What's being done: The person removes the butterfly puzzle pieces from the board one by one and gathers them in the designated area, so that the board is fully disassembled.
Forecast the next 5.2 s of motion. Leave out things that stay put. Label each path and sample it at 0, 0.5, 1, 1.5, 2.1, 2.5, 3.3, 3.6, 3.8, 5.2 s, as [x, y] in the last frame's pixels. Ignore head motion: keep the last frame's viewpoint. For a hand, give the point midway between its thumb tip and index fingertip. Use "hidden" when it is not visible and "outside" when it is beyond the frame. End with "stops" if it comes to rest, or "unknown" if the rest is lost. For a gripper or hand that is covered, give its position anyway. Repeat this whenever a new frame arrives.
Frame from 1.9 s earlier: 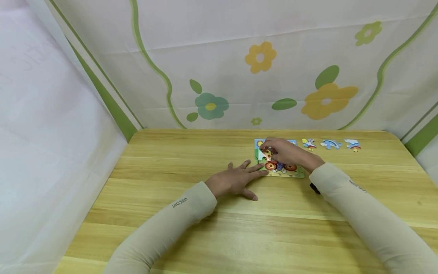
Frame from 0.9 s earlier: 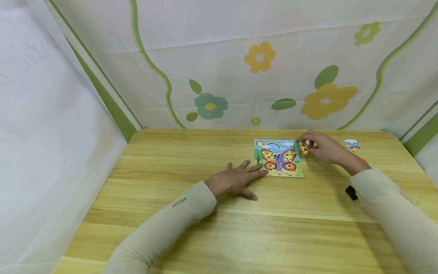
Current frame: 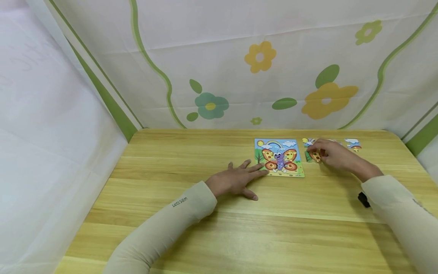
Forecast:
right hand: [316, 154] [317, 154] [318, 154] [304, 152] [280, 155] [278, 156] stops

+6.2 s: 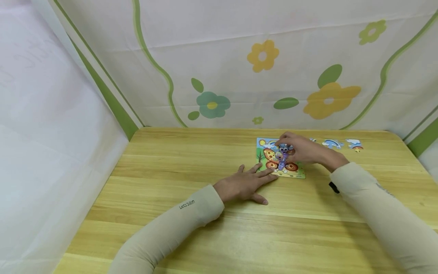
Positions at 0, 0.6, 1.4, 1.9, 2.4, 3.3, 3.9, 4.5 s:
puzzle piece with purple butterfly face: [285, 151] [318, 147] [337, 157] stops
right hand: [283, 152] [318, 148] [338, 157] [339, 158] [340, 158] [312, 154] [290, 158] [289, 158]

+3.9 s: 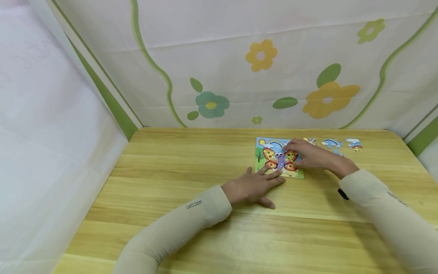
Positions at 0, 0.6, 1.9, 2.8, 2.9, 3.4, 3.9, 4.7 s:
puzzle piece with yellow wing and purple tab: [292, 156] [291, 156] [291, 155] [309, 148] [315, 146] [355, 150] [359, 158] [359, 159]
right hand: [289, 158] [288, 157] [289, 158] [305, 148] [313, 147] [352, 150] [361, 157] [362, 158]

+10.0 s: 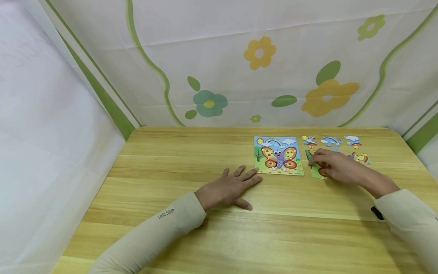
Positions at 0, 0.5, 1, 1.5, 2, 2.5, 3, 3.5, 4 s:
right hand: [318, 169] [308, 163] [289, 162] [283, 165] stops

